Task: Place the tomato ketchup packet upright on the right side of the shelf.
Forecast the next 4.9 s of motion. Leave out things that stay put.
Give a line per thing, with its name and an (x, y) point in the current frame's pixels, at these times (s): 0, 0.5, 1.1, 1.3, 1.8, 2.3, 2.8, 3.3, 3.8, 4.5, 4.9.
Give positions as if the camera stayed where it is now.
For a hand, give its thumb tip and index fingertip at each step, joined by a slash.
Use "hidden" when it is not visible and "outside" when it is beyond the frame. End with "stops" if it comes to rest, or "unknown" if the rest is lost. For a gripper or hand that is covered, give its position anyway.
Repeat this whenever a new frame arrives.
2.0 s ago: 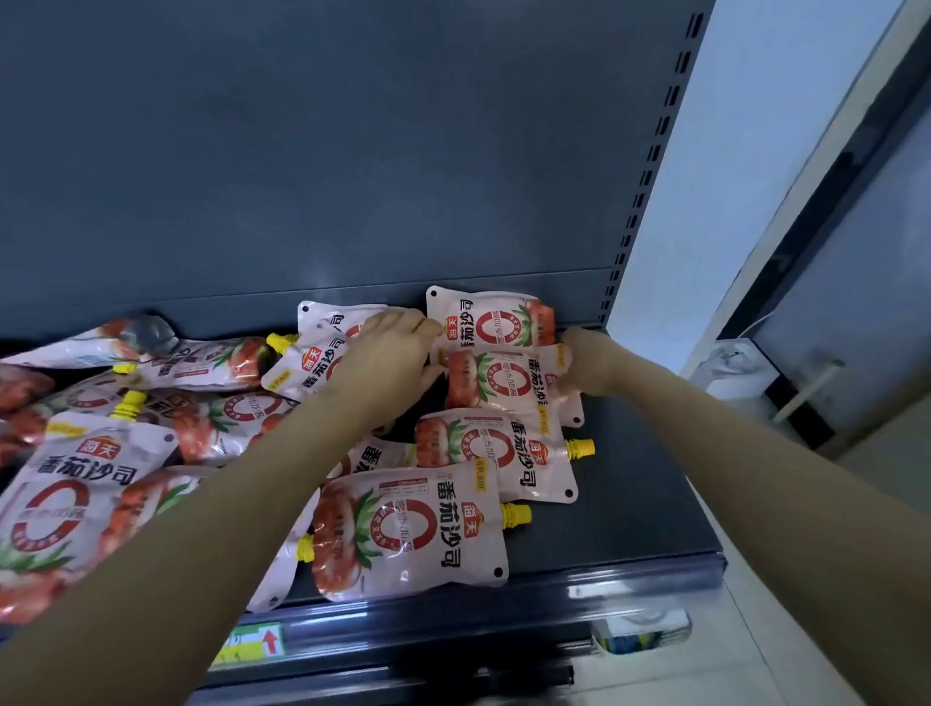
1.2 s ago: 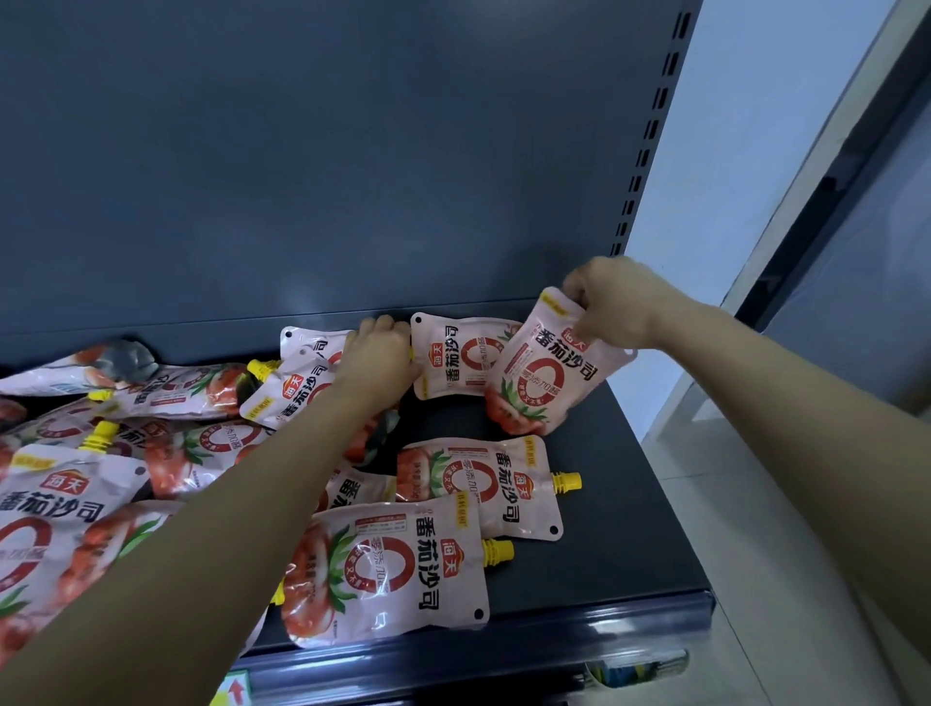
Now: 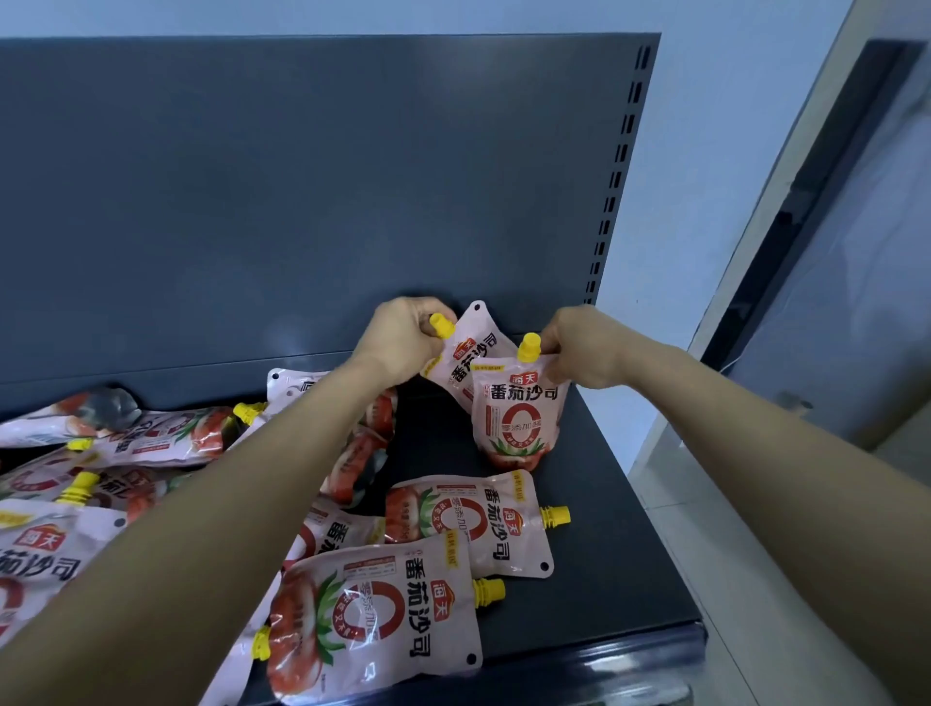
pink ketchup pouch: (471, 357) (494, 343) stops
pink ketchup pouch: (471, 520) (471, 520) (471, 520) (471, 520) (471, 520) (471, 520) (471, 520) (471, 520) (486, 533) (508, 514) (517, 471)
pink ketchup pouch: (375, 617) (375, 617) (375, 617) (375, 617) (375, 617) (375, 617) (375, 617) (375, 617) (392, 606) (386, 591) (400, 557)
left hand: (435, 346)/(458, 331) (478, 341)/(470, 348) (474, 334)/(477, 337) (460, 333)/(469, 331) (433, 344)/(444, 327) (435, 414)/(438, 392) (434, 577)/(428, 513) (408, 611)/(406, 537) (404, 619)/(403, 558) (398, 605)/(383, 566) (405, 549)/(410, 511)
right hand: (542, 378)/(539, 374) (542, 389)/(553, 380) (539, 367)/(552, 370) (541, 380)/(559, 388) (537, 386)/(554, 398) (523, 417)/(560, 413) (524, 540)/(535, 502) (501, 550)/(545, 493) (538, 551)/(556, 527) (553, 519)/(549, 516) (548, 414)/(515, 397)

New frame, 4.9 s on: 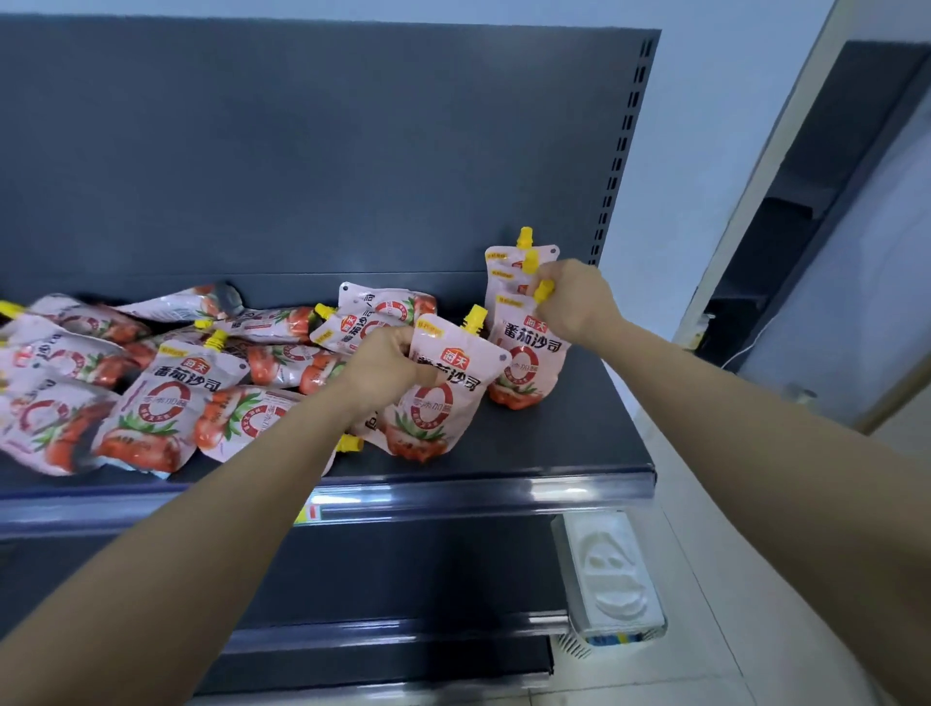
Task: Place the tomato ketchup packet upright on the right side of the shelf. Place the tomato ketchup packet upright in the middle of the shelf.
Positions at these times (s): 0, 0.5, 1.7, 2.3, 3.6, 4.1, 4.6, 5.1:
pink ketchup pouch: (527, 351) (550, 349) (566, 329) stops
pink ketchup pouch: (441, 390) (497, 385) (521, 392) stops
left hand: (447, 376)/(451, 355) (499, 367)/(499, 345) (520, 374)/(515, 358) (440, 321)/(430, 281) (304, 331)/(308, 293) (314, 331)/(316, 304) (343, 326)/(317, 327) (339, 308)/(325, 313)
right hand: (552, 302)/(530, 294) (561, 322)/(547, 305) (585, 299)/(566, 302) (504, 268)/(501, 253) (379, 292)/(388, 283) (385, 295)/(397, 289) (393, 302)/(416, 303) (404, 311)/(404, 301)

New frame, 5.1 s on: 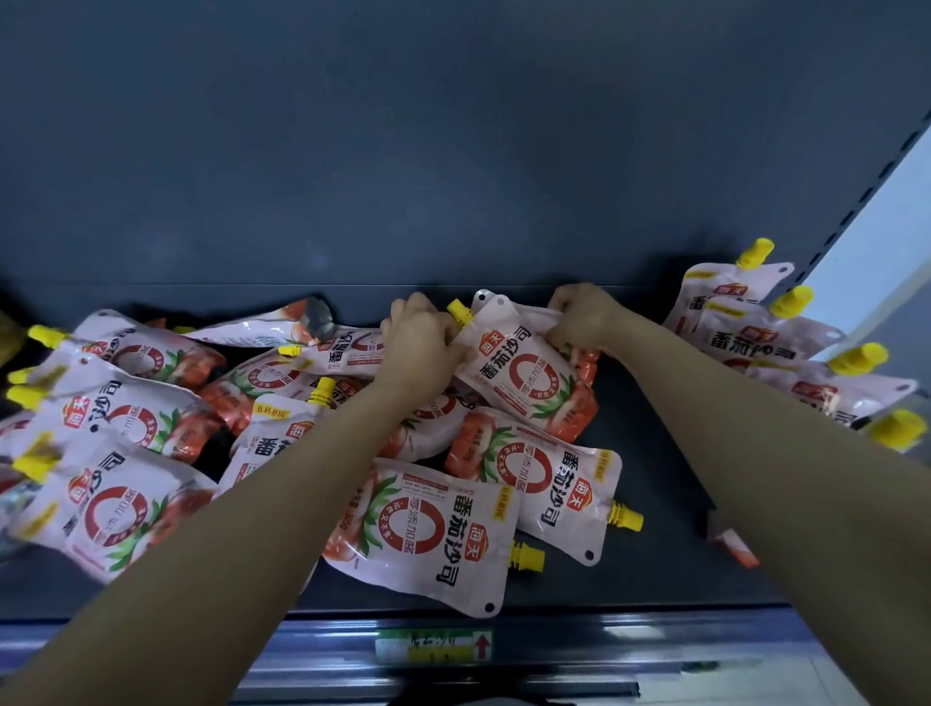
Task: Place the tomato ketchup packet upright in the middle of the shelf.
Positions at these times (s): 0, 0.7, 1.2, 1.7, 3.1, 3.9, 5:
pink ketchup pouch: (524, 367) (517, 355) (539, 360) (523, 352) (586, 358) (570, 353) (570, 353)
pink ketchup pouch: (538, 323) (568, 313) (583, 319) (564, 300) (581, 274) (564, 268) (564, 268)
left hand: (474, 341)/(454, 347) (475, 304)/(465, 320) (512, 328)/(502, 319) (499, 324)/(491, 332) (559, 327)/(568, 323) (494, 310)/(502, 231) (457, 541)/(486, 462)
right hand: (548, 340)/(545, 325) (588, 308)/(588, 293) (620, 288)/(610, 308) (588, 323)/(590, 308) (654, 266)/(628, 260) (573, 239)/(608, 195) (559, 511)/(590, 440)

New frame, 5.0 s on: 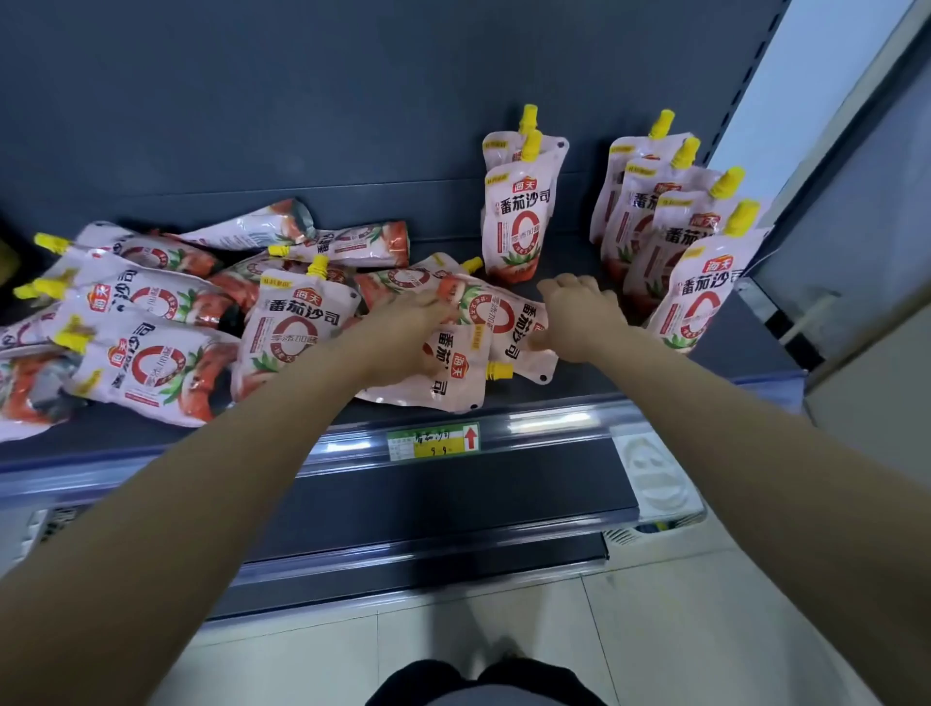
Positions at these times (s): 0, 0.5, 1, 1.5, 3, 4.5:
pink ketchup pouch: (502, 323) (501, 323) (523, 279) (545, 264) (537, 228) (537, 228)
pink ketchup pouch: (432, 367) (431, 366) (417, 336) (458, 311) (570, 296) (550, 286)
left hand: (444, 365)/(461, 307) (443, 370)/(449, 315) (437, 333)/(436, 310) (462, 278)/(443, 277) (562, 265)/(565, 257) (276, 223)/(246, 134)
right hand: (522, 341)/(543, 290) (520, 355)/(540, 325) (543, 247)/(538, 212) (541, 213)/(534, 174) (600, 178)/(589, 188) (346, 186)/(365, 99)

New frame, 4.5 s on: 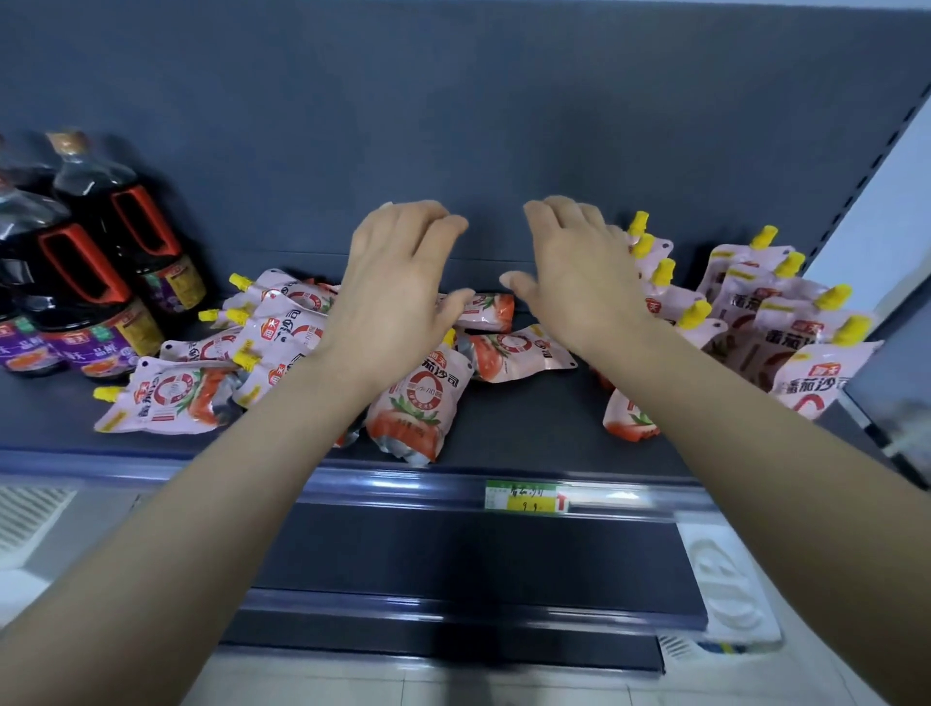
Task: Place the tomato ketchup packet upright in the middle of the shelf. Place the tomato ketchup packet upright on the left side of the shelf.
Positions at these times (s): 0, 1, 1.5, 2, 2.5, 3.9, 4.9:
pink ketchup pouch: (516, 354) (516, 354) (508, 353) (512, 347) (501, 326) (538, 325) (534, 334)
pink ketchup pouch: (422, 396) (422, 396) (422, 396) (418, 394) (413, 395) (495, 395) (509, 400)
left hand: (456, 293)/(450, 229) (442, 295)/(447, 254) (432, 337)/(440, 306) (444, 358)/(430, 344) (428, 370)/(420, 352) (496, 364)/(492, 358) (514, 371)/(508, 366)
right hand: (507, 270)/(531, 209) (507, 339)/(548, 347) (499, 336)/(549, 340) (537, 335)/(570, 327) (528, 311)/(540, 297) (532, 292)/(547, 286) (546, 313)/(532, 312)

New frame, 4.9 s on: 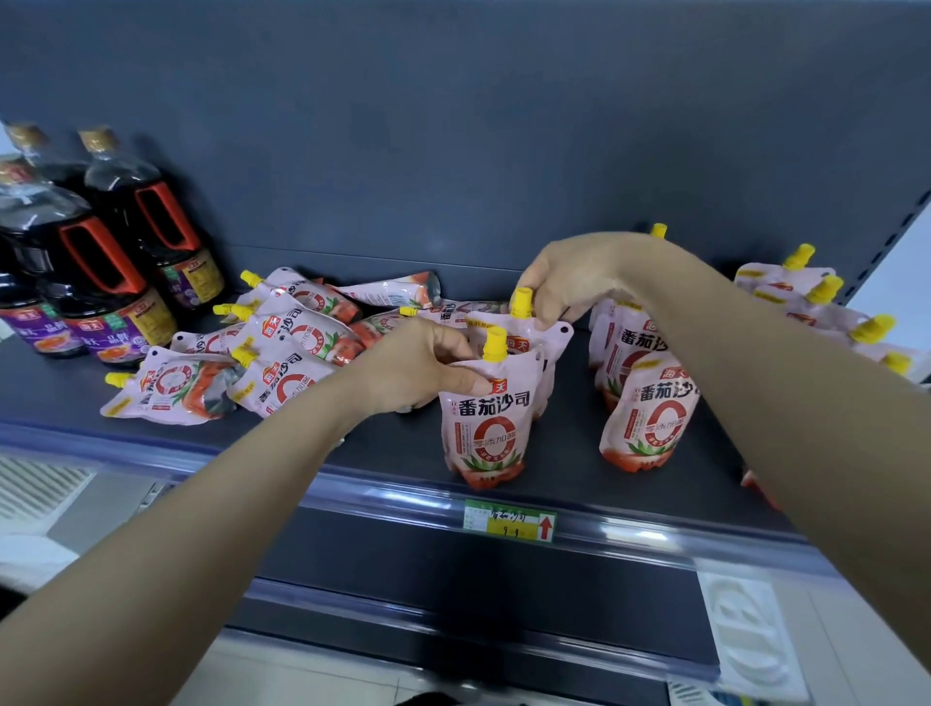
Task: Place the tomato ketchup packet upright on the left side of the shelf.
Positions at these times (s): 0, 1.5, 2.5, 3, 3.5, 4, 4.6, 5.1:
pink ketchup pouch: (465, 313) (465, 313) (470, 329) (511, 308) (522, 291) (533, 281) (539, 264) (535, 262)
pink ketchup pouch: (417, 386) (417, 386) (412, 399) (419, 392) (422, 381) (475, 310) (525, 303) (520, 302)
left hand: (492, 388)/(486, 383) (415, 324)/(397, 285) (438, 362)/(415, 334) (451, 357)/(430, 341) (454, 350)/(440, 341) (478, 279)/(473, 267) (522, 292)/(507, 291) (508, 268)/(500, 267)
right hand: (537, 329)/(523, 326) (443, 316)/(455, 294) (471, 341)/(449, 312) (500, 289)/(484, 279) (521, 271)/(521, 257) (537, 258)/(540, 247) (562, 236)/(554, 238) (546, 223)/(541, 226)

